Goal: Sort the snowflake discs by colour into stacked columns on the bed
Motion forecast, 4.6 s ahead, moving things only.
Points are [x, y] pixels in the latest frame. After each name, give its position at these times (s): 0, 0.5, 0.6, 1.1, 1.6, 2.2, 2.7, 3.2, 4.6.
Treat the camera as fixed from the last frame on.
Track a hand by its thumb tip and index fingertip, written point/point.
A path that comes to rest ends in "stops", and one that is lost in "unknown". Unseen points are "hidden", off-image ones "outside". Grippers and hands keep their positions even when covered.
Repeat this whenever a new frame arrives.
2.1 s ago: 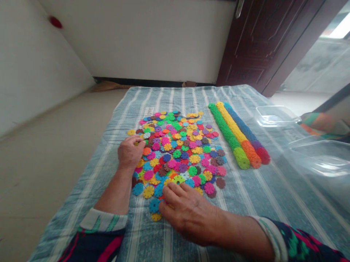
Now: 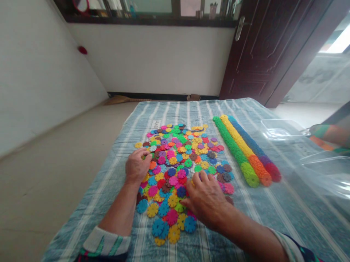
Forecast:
left hand: [149, 155]/[150, 156] [148, 156]/[151, 156] [148, 156]/[150, 157] [161, 162]/[157, 154] [141, 164]/[145, 160] [146, 167]/[152, 158] [153, 161]/[153, 154] [152, 163]/[153, 160] [178, 168]/[184, 159]
right hand: [181, 201]/[190, 188] [181, 176]/[182, 166] [178, 171]/[178, 160] [175, 203]/[173, 190] [183, 216]/[179, 200] [183, 211]/[180, 201] [184, 210]/[180, 200] [181, 209]/[180, 199] [191, 196]/[190, 194]

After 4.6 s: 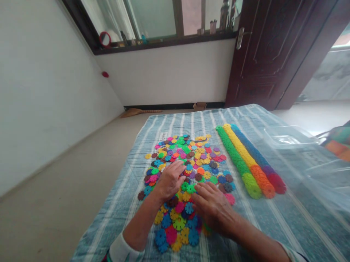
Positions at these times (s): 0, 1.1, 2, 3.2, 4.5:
left hand: [184, 177]/[188, 169] [153, 156]/[153, 155] [152, 158]/[152, 156] stops
right hand: [194, 205]/[193, 203] [208, 194]/[208, 180] [202, 172]/[203, 162] [200, 174]/[202, 163] [188, 160]/[191, 153]

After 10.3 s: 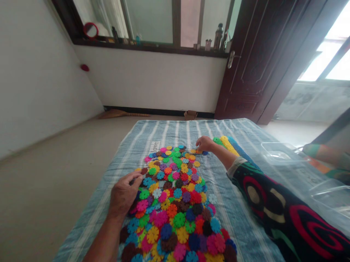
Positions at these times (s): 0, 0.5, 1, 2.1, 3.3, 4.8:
small bunch of yellow snowflake discs: [197, 150] [198, 150] [198, 151] [203, 147] [204, 147] [204, 139]
right hand: [195, 148]/[196, 146] [199, 155]/[198, 151] [197, 153]/[199, 150] [206, 151]/[200, 147] [204, 150]/[205, 148] [206, 143]/[203, 141]

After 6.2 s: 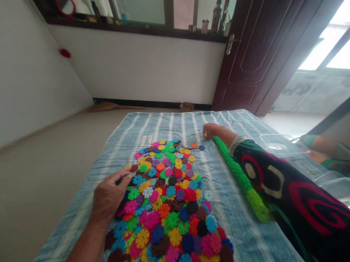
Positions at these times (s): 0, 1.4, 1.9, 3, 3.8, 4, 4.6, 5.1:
dark blue snowflake discs: [202, 148] [200, 152] [197, 162] [204, 170] [204, 172] [202, 175] [201, 173] [197, 182]
right hand: [205, 138]/[206, 135] [201, 157]/[199, 154] [200, 167]/[198, 167] [207, 176]/[202, 175] [206, 177]/[201, 174] [203, 180]/[200, 177] [202, 179]/[198, 176] [201, 186]/[194, 188]

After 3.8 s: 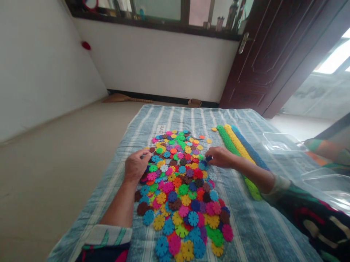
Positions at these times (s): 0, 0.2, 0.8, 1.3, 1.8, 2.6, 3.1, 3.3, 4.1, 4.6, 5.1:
dark blue snowflake discs: [208, 159] [207, 161] [206, 159] [202, 165] [195, 164] [183, 169] [187, 149] [193, 142] [190, 146] stops
right hand: [210, 162]/[206, 160] [208, 165]/[205, 162] [206, 163]/[203, 161] [206, 168]/[200, 169] [194, 170]/[193, 167] [184, 174]/[183, 170] [188, 153]/[187, 151] [195, 146]/[192, 142] [194, 148]/[187, 146] [194, 148]/[188, 146] [193, 148]/[191, 147]

